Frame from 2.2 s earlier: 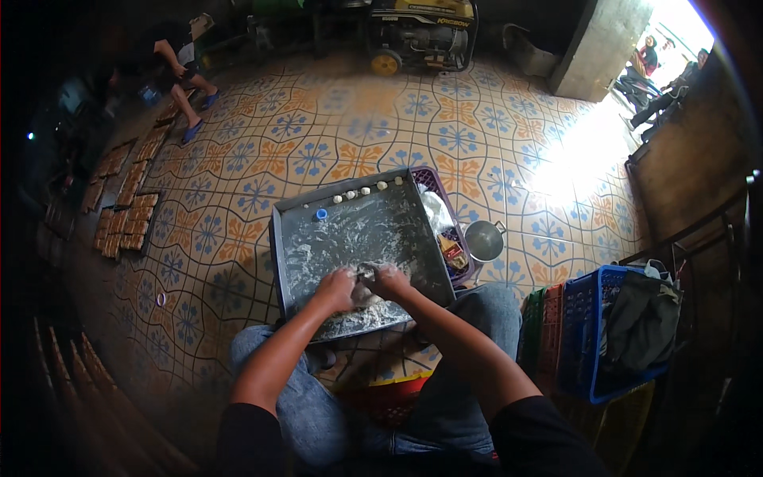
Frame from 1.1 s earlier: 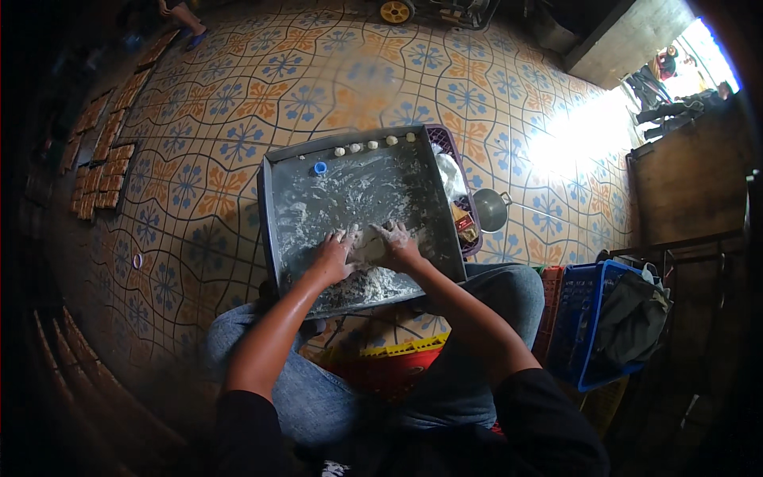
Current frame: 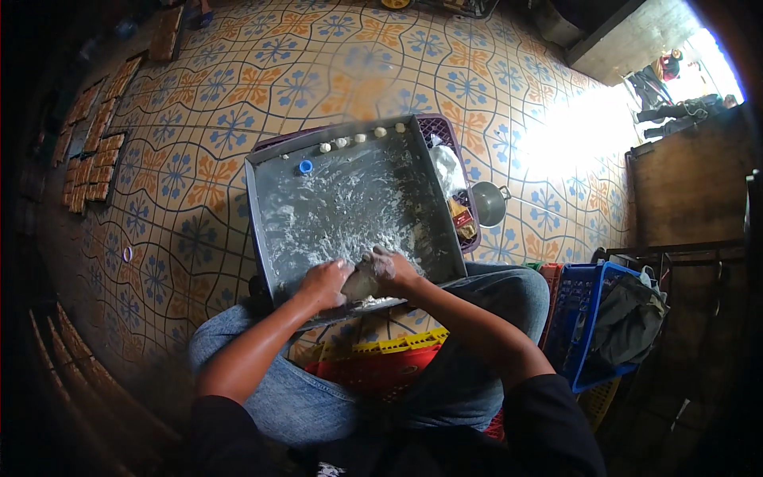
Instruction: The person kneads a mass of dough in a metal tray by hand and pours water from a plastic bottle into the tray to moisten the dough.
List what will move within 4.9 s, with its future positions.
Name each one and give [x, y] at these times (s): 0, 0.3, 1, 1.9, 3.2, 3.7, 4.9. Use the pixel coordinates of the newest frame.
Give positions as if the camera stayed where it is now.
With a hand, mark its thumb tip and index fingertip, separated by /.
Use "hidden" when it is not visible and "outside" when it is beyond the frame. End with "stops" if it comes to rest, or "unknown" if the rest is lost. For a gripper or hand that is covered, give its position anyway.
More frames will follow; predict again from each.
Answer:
mass of dough: [361, 281] [357, 264] [353, 269] [351, 263] [359, 265] [351, 261] [357, 271]
left hand: [340, 296]/[348, 268] [339, 288]/[346, 257] [344, 276]/[342, 249] unknown
right hand: [373, 287]/[363, 267] [371, 275]/[363, 244] [376, 270]/[372, 248] [383, 285]/[393, 272] [373, 245]/[379, 229] [352, 270]/[355, 244] [370, 267]/[375, 254]

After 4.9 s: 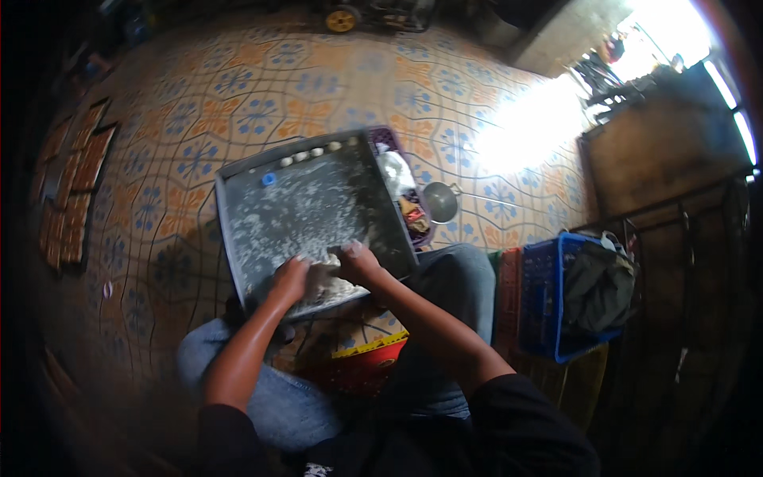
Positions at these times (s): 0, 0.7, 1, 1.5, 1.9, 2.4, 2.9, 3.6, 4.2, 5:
mass of dough: [322, 274] [325, 279] [325, 279] [320, 282] [322, 298] stops
plastic bag of flour: [397, 172] [383, 164] [388, 166] [382, 141] [303, 212] [292, 216] [287, 231] [289, 239] [294, 237] [289, 248]
left hand: [309, 284]/[309, 266] [314, 293]/[309, 264] [312, 294]/[309, 264] [308, 284]/[297, 251] [303, 231]/[297, 215] [291, 228]/[283, 208] [291, 239]/[284, 231] [299, 243]/[284, 226] [302, 244]/[286, 227] [281, 234]/[272, 219]
right hand: [333, 269]/[336, 257] [378, 175]/[389, 158] [380, 174]/[390, 161] [380, 140]/[381, 132] [304, 228]/[314, 179] [310, 246]/[303, 207] [303, 252]/[313, 236] [297, 263]/[296, 224] [295, 259]/[294, 235] [303, 242]/[295, 228]

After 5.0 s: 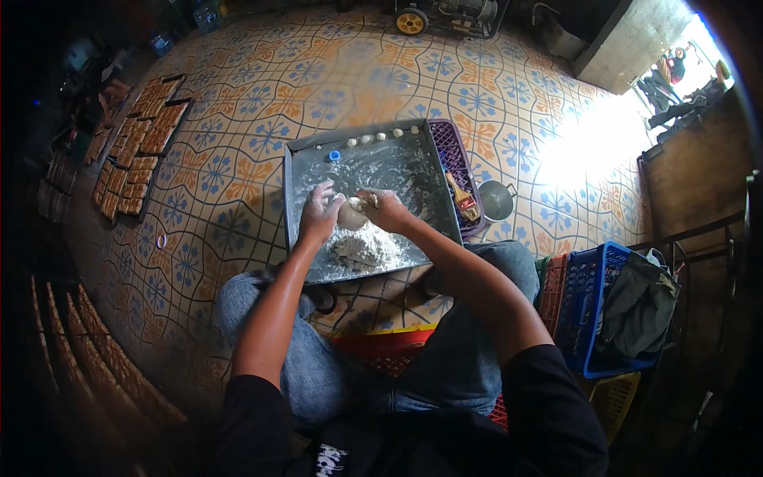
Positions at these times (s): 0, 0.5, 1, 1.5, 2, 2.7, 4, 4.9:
plastic bag of flour: [353, 213] [367, 215] [377, 226] [382, 218] [380, 224] [392, 223] [378, 226] [367, 223]
left hand: [348, 199]/[342, 187] [360, 214]/[360, 197] [366, 226]/[369, 212] [367, 226]/[363, 209] [373, 234]/[373, 222] [380, 236]/[380, 229] [366, 223]/[370, 213] [357, 236]/[353, 224]
right hand: [367, 210]/[361, 197] [372, 197]/[368, 195] [378, 213]/[376, 214] [381, 212]/[375, 210] [379, 220]/[381, 218] [391, 212]/[393, 214] [395, 243]/[373, 214] [377, 235]/[360, 205]

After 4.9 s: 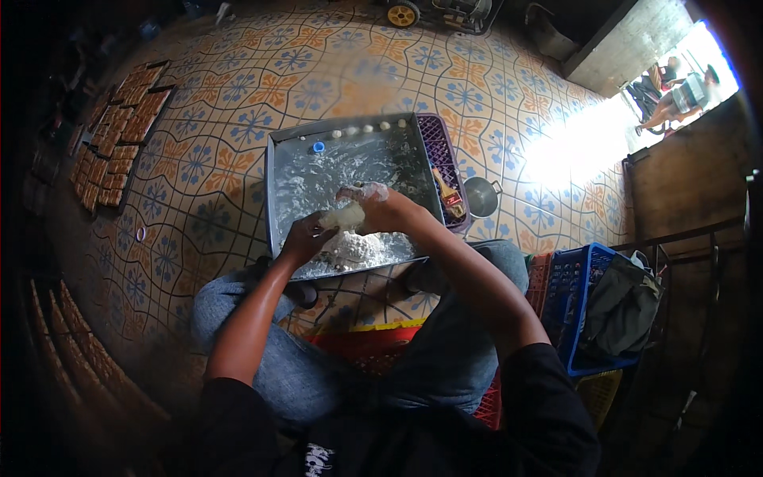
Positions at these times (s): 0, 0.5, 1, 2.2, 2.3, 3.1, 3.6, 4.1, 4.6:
plastic bag of flour: [346, 217] [346, 217] [353, 214] [343, 210] [349, 206] [337, 199] [347, 195] [339, 188] [353, 184]
left hand: [335, 231]/[331, 218] [336, 231]/[333, 219] [333, 229]/[331, 220] [326, 230]/[324, 216] [326, 228]/[324, 216] [323, 214]/[321, 205] [331, 207]/[326, 202] [330, 193]/[329, 189] [308, 162]/[314, 162]
right hand: [357, 230]/[339, 198] [356, 224]/[358, 205] [364, 219]/[358, 195] [346, 190]/[348, 183] [353, 183]/[355, 177] [336, 189]/[339, 182] [342, 191]/[343, 181] [336, 194]/[337, 176] [347, 188]/[351, 175]

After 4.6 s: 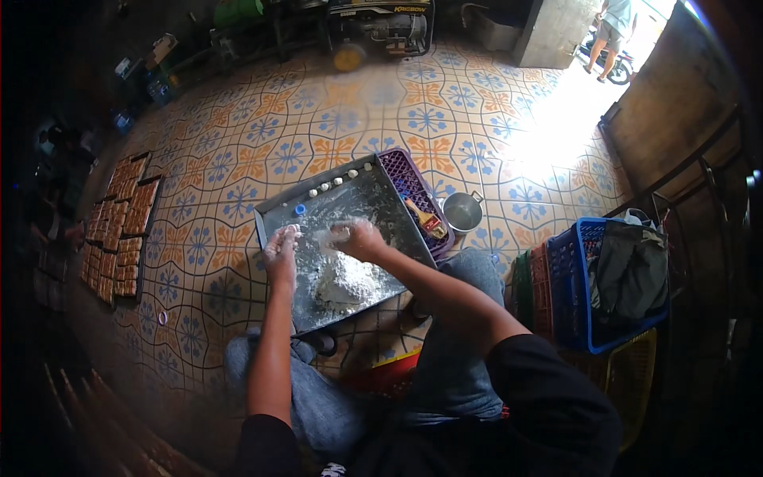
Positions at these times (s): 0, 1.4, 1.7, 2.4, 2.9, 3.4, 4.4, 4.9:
plastic bag of flour: [330, 240] [264, 134] [465, 164] [468, 235] [473, 248] [473, 248] hidden hidden
clear plastic water bottle: hidden hidden hidden [478, 272] [478, 272] [499, 252] [380, 248] [382, 251]
left hand: [287, 231]/[292, 230] [264, 236]/[267, 231] [281, 243]/[281, 240] [281, 263]/[281, 260] [278, 269]/[276, 265] [297, 254]/[297, 252] [318, 289]/[325, 270] [320, 290]/[328, 269]
right hand: [325, 245]/[326, 232] [340, 152]/[337, 152] [476, 161]/[475, 164] [470, 229]/[476, 228] [481, 288]/[483, 261] [486, 251]/[494, 245] [387, 265]/[367, 240] [387, 267]/[362, 241]

